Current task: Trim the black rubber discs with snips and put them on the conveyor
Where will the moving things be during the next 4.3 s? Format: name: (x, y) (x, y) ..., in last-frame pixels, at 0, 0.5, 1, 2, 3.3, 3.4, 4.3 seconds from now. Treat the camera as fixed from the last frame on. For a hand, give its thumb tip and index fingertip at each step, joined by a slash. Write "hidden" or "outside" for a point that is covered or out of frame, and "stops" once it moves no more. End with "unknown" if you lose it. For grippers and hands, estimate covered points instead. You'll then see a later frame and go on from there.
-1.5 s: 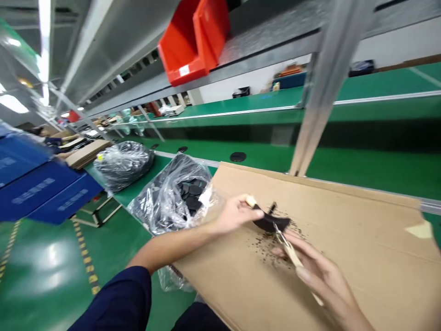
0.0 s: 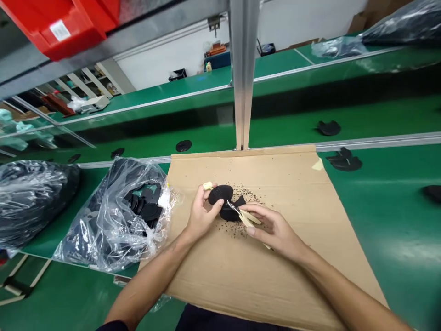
cream-handled snips: (245, 216) (245, 219) (243, 220) (240, 225) (240, 225) (241, 225) (245, 222)
curved black rubber piece: (232, 211) (232, 211) (228, 212) (226, 216) (223, 212) stops
black oval rubber disc: (220, 194) (213, 195) (221, 203) (225, 208) (221, 212) stops
left hand: (223, 197)/(217, 185) (215, 198)/(207, 187) (218, 198)/(224, 190) (229, 209)/(230, 194) (230, 212)/(233, 203) stops
right hand: (244, 225)/(237, 210) (245, 226)/(237, 209) (244, 229)/(235, 209) (242, 234)/(231, 213) (245, 238)/(233, 213) (245, 239)/(233, 213) (250, 234)/(235, 212)

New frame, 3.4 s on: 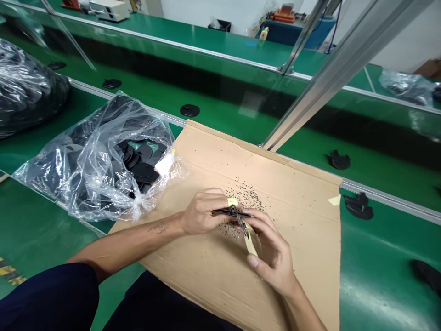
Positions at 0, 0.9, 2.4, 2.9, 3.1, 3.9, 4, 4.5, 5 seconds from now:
cream-handled snips: (247, 234) (254, 234) (268, 234) (254, 246) (246, 247) (271, 237) (284, 228) (270, 226) (277, 222)
curved black rubber piece: (232, 213) (229, 210) (231, 232) (223, 251) (219, 251) (236, 229) (237, 225) (244, 270) (236, 227)
black oval rubber disc: (228, 211) (226, 208) (229, 233) (221, 253) (218, 253) (235, 230) (235, 226) (244, 271) (235, 228)
left hand: (239, 219)/(243, 208) (240, 216)/(241, 206) (241, 231)/(242, 225) (232, 252)/(234, 247) (234, 250)/(232, 245) (244, 243)/(249, 227) (241, 232)/(249, 222) (246, 279)/(262, 277) (239, 232)/(247, 222)
right hand: (247, 252)/(241, 217) (256, 252)/(244, 217) (249, 233)/(254, 227) (235, 248)/(240, 246) (229, 248)/(238, 246) (255, 231)/(257, 225) (282, 223)/(269, 211) (278, 227)/(260, 212) (259, 224)/(270, 199)

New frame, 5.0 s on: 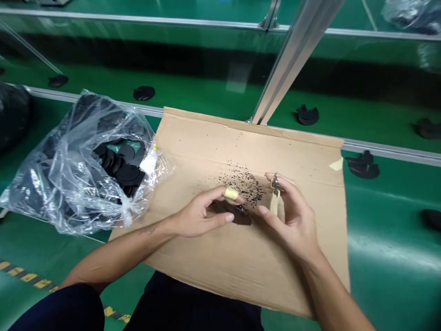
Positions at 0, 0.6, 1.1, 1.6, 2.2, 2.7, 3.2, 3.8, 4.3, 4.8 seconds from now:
cream-handled snips: (276, 200) (251, 209) (251, 210) (254, 204) (253, 205) (245, 218) (270, 200) (257, 208) stops
curved black rubber piece: (233, 212) (224, 198) (226, 205) (221, 200) (221, 196) (231, 196) (226, 198) (228, 204) (231, 207) (231, 208)
black oval rubber disc: (232, 213) (222, 198) (225, 205) (219, 200) (220, 196) (230, 196) (226, 200) (227, 206) (229, 208) (230, 209)
left hand: (236, 217)/(244, 205) (232, 207)/(236, 193) (229, 208)/(243, 200) (229, 205)/(240, 187) (228, 199)/(235, 185) (230, 199)/(233, 187) (222, 197)/(231, 194) (226, 201)/(236, 199) (225, 203)/(237, 200) (228, 205)/(239, 204)
right hand: (257, 204)/(265, 176) (248, 216)/(246, 191) (250, 214)/(244, 196) (254, 208)/(250, 187) (252, 210)/(249, 189) (244, 223)/(238, 200) (260, 208)/(262, 181) (257, 210)/(250, 189) (256, 212)/(250, 192) (255, 212)/(250, 194)

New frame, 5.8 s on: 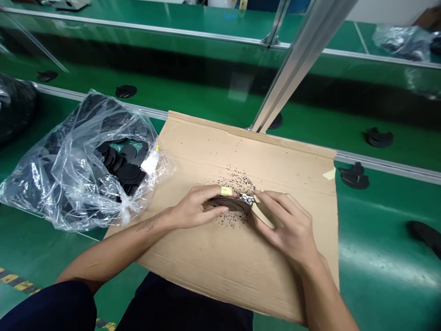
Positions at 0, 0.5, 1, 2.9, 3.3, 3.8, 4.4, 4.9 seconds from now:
cream-handled snips: (255, 205) (259, 206) (267, 207) (257, 204) (240, 214) (245, 210) (255, 213) (236, 221)
curved black rubber piece: (229, 203) (230, 205) (230, 203) (195, 107) stops
black oval rubber disc: (227, 203) (228, 204) (229, 194) (195, 107) stops
curved black rubber piece: (276, 121) (276, 121) hidden hidden (232, 199) stops
black oval rubber disc: hidden hidden hidden hidden hidden hidden (204, 162) (214, 183)
right hand: (256, 210)/(251, 191) (256, 211)/(255, 190) (257, 213)/(257, 190) (253, 211)/(260, 189) (237, 226)/(232, 200) (238, 221)/(235, 196) (248, 226)/(243, 193) (231, 228)/(229, 206)

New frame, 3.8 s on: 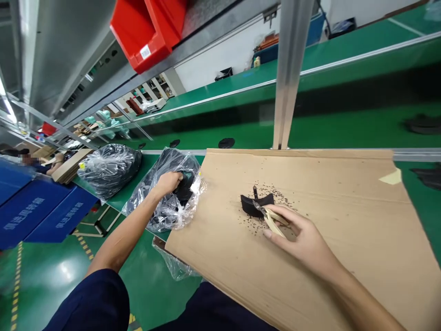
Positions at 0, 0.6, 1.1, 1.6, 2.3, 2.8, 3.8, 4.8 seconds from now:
cream-handled snips: (269, 218) (277, 218) (263, 229) (261, 231) (260, 232) (260, 228) (256, 234) (269, 217)
curved black rubber piece: (256, 205) (256, 205) (256, 205) (249, 210) (248, 213) (247, 210) (239, 212) (242, 208)
black oval rubber disc: hidden (230, 180) (239, 196) (246, 207) (246, 207) (246, 210) (240, 215) (243, 210)
left hand: (178, 179)/(181, 181) (225, 179)/(236, 171) (242, 198)/(242, 180) (249, 209)/(255, 196) (248, 206)/(252, 190) (251, 213)/(255, 200) (253, 219)/(250, 212) (250, 215)/(255, 203)
right hand: (262, 225)/(259, 207) (270, 228)/(266, 203) (258, 236)/(255, 216) (254, 240)/(250, 217) (255, 240)/(250, 217) (257, 240)/(250, 213) (256, 246)/(248, 217) (269, 224)/(262, 203)

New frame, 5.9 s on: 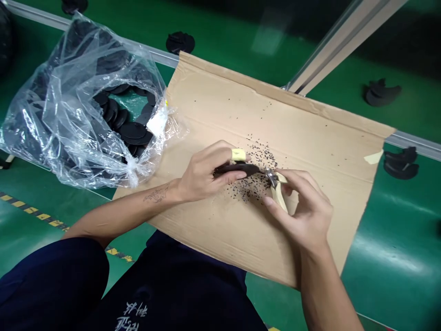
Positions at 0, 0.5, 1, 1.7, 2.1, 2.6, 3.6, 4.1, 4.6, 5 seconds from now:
cream-handled snips: (276, 187) (250, 200) (274, 187) (270, 184) (272, 188) (274, 183) (263, 187) (258, 188) (252, 189) (246, 191)
curved black rubber piece: (238, 170) (245, 178) (247, 184) (247, 185) (251, 189) (251, 179) (265, 155) (313, 31) (302, 62) (302, 62)
black oval rubber disc: (236, 170) (242, 178) (245, 186) (246, 187) (249, 191) (249, 180) (271, 142) (313, 31) (302, 62) (302, 62)
left hand: (249, 175)/(249, 160) (247, 181)/(251, 174) (243, 174)/(250, 173) (242, 175)/(250, 176) (242, 177)/(252, 183) (245, 179)/(255, 172) (227, 107)/(242, 130) (277, 23)/(264, 39) unknown
right hand: (263, 193)/(271, 168) (249, 203)/(252, 183) (268, 191)/(277, 170) (270, 188)/(272, 168) (270, 190)/(270, 173) (271, 186)/(275, 169) (259, 191)/(268, 172) (257, 194)/(263, 176) (252, 197)/(259, 179) (247, 200)/(252, 182)

